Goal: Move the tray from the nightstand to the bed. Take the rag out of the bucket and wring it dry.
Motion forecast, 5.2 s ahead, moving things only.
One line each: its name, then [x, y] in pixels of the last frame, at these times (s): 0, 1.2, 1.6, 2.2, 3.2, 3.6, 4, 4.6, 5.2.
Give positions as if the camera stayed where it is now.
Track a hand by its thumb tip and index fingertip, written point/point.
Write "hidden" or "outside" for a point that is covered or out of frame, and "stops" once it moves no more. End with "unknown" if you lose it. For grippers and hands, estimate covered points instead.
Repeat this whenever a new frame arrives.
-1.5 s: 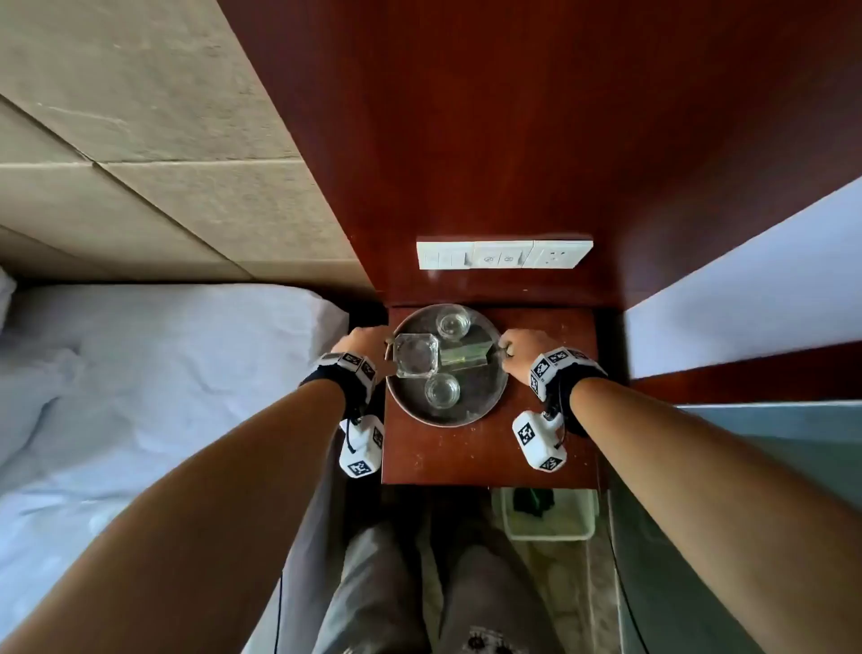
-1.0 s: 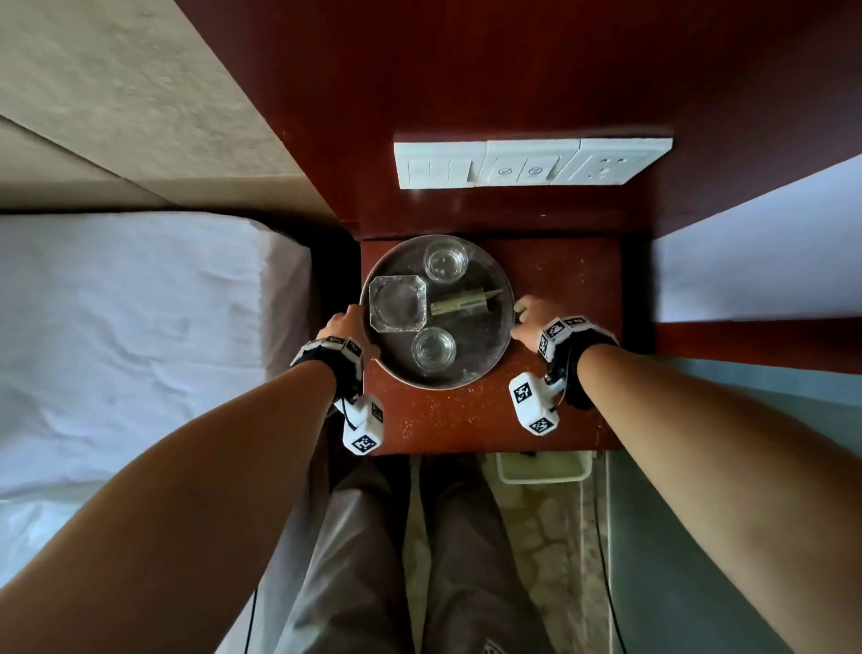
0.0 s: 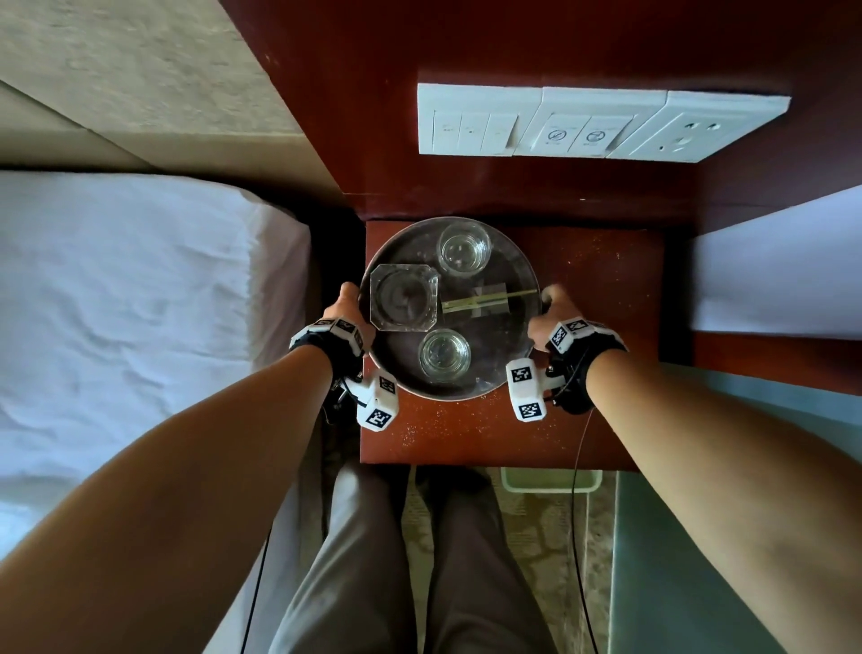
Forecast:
round metal tray with glassware: [450, 309] [65, 493] outside outside outside outside stops
left hand: [370, 323]/[359, 308] outside outside outside outside outside outside outside [540, 586]/[538, 537]
right hand: [535, 328]/[534, 308] [198, 441]/[182, 390] outside [3, 651]/outside [22, 639]/[27, 603] outside outside outside [613, 592]/[602, 559]

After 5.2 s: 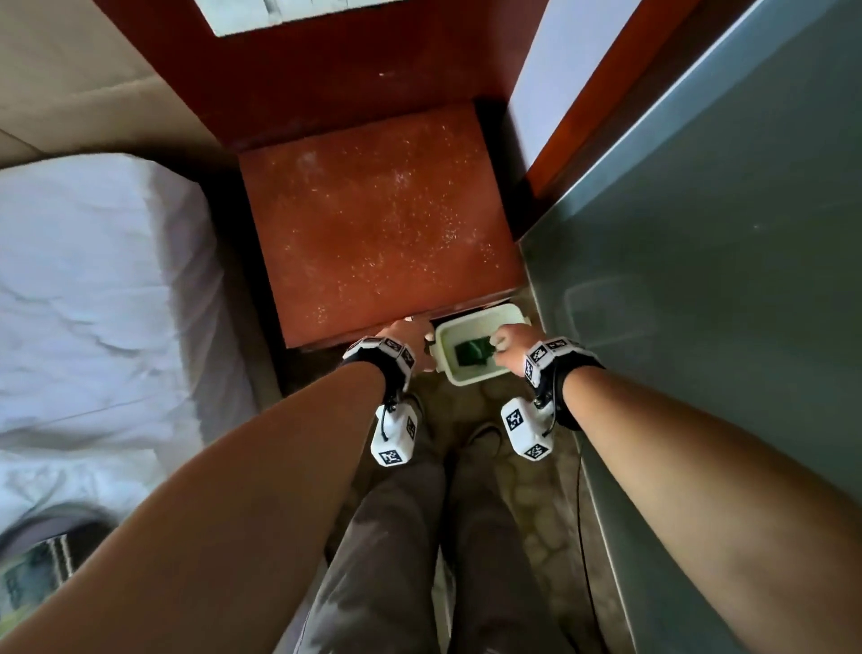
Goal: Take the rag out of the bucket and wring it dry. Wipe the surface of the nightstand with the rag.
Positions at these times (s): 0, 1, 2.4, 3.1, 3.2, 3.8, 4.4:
green rag: [474, 352] [483, 350] [509, 351] [557, 274] [551, 252] [390, 140] [402, 99]
left hand: [434, 360]/[430, 335] [471, 355]/[464, 341] [502, 351]/[497, 344] [512, 258]/[503, 231] [497, 242]/[490, 228] [370, 110]/[362, 96] [355, 94]/[342, 78]
right hand: [498, 356]/[490, 343] [492, 358]/[492, 344] [532, 357]/[517, 332] [574, 268]/[554, 253] [565, 248]/[547, 233] [378, 133]/[384, 103] [391, 92]/[397, 86]

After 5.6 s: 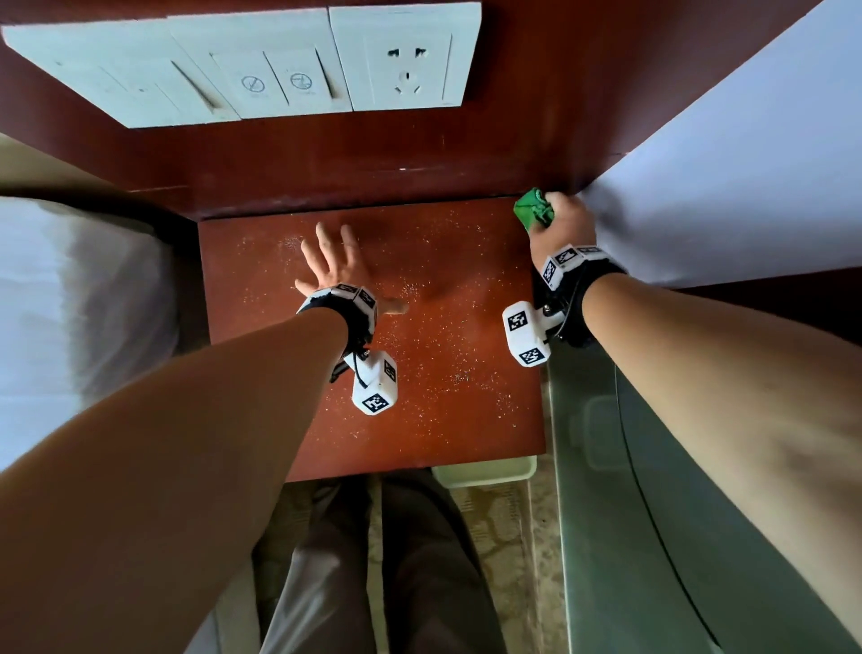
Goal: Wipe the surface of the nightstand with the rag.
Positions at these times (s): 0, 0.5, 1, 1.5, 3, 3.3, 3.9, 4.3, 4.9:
green rag: [533, 210] [515, 206] [510, 301] [525, 204] [470, 277] [498, 237] [475, 209] [443, 275] [482, 205]
right hand: [539, 222]/[543, 199] [520, 221]/[516, 200] [519, 304]/[503, 289] [528, 208]/[529, 197] [474, 281]/[465, 266] [499, 241]/[499, 233] [473, 212]/[481, 207] [444, 280]/[440, 280] [487, 215]/[489, 203]

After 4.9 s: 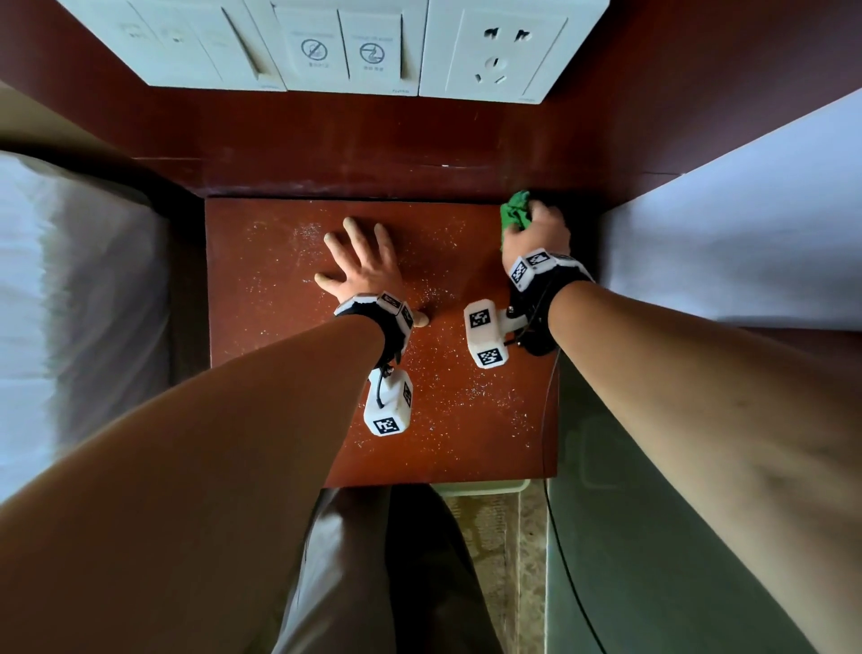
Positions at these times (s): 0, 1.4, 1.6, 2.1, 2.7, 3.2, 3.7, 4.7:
green rag: [516, 212] [469, 214] [430, 240] [464, 247] [400, 228] [428, 243] [397, 221] [417, 214]
left hand: [431, 325]/[374, 226] [342, 333]/[313, 216] [342, 333]/[312, 216] [342, 332]/[312, 215] [339, 332]/[310, 215] [341, 332]/[311, 214] [339, 333]/[311, 215] [291, 332]/[262, 213]
right hand: [520, 223]/[522, 210] [474, 225]/[478, 208] [441, 250]/[433, 230] [468, 250]/[472, 236] [409, 241]/[404, 228] [433, 249]/[436, 236] [403, 234]/[401, 223] [418, 220]/[424, 216]

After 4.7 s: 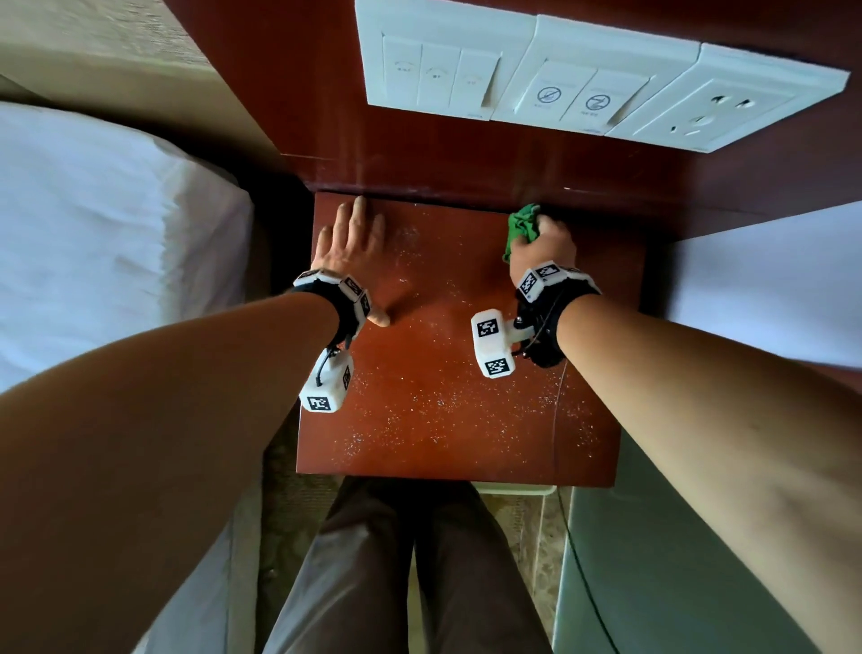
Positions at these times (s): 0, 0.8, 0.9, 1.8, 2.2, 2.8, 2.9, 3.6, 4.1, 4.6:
green rag: [521, 227] [460, 300] [463, 305] [423, 267] [446, 248] [432, 217] [418, 216] [420, 226] [383, 265] [408, 252]
left hand: [389, 328]/[374, 211] [389, 327]/[374, 208] [389, 327]/[374, 208] [385, 327]/[373, 209] [393, 322]/[369, 206] [363, 324]/[339, 205] [364, 323]/[338, 204] [366, 324]/[339, 206] [358, 323]/[337, 205] [374, 295]/[371, 207]
right hand: [524, 234]/[526, 229] [470, 298]/[449, 290] [472, 303]/[454, 296] [431, 266]/[430, 272] [449, 256]/[446, 249] [430, 228]/[437, 226] [420, 230]/[426, 226] [423, 240]/[432, 237] [392, 266]/[389, 266] [403, 265]/[412, 241]

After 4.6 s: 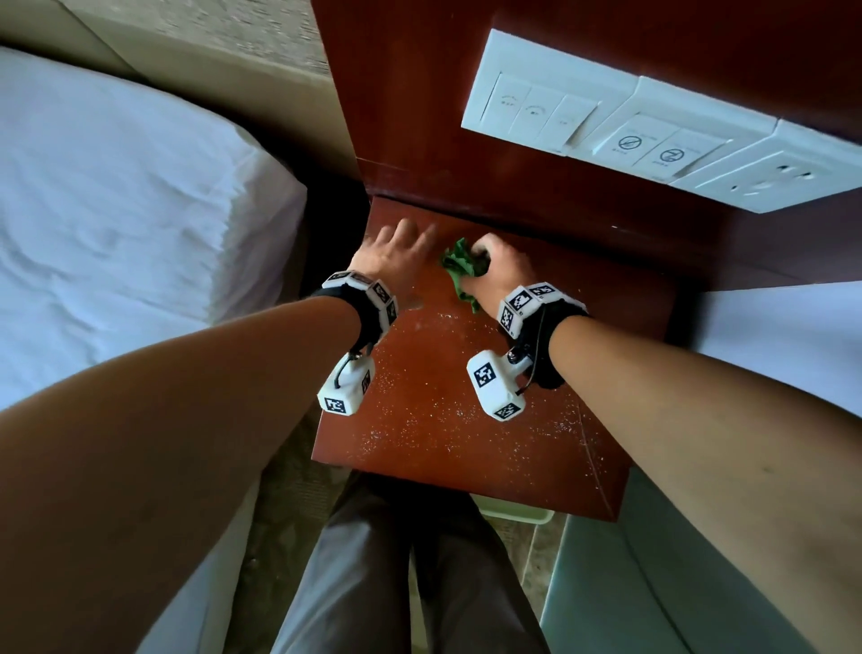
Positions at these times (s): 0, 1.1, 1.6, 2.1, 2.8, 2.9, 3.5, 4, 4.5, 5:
green rag: [463, 267] [456, 263] [406, 246] [415, 233] [387, 302] [388, 290] [421, 240] [411, 323] [394, 282] [390, 322]
left hand: [423, 303]/[435, 219] [438, 241]/[475, 238] [384, 235]/[408, 226] [389, 230]/[406, 200] [366, 290]/[392, 279] [369, 280]/[390, 266] [386, 232]/[421, 213] [394, 309]/[413, 299] [374, 275]/[400, 253] [373, 321]/[381, 297]
right hand: [458, 278]/[469, 256] [473, 275]/[548, 262] [480, 274]/[554, 260] [477, 271]/[551, 260] [473, 271]/[548, 258] [473, 271]/[548, 258] [476, 270]/[549, 258] [474, 270]/[547, 257] [478, 271]/[553, 260] [491, 280]/[549, 259]

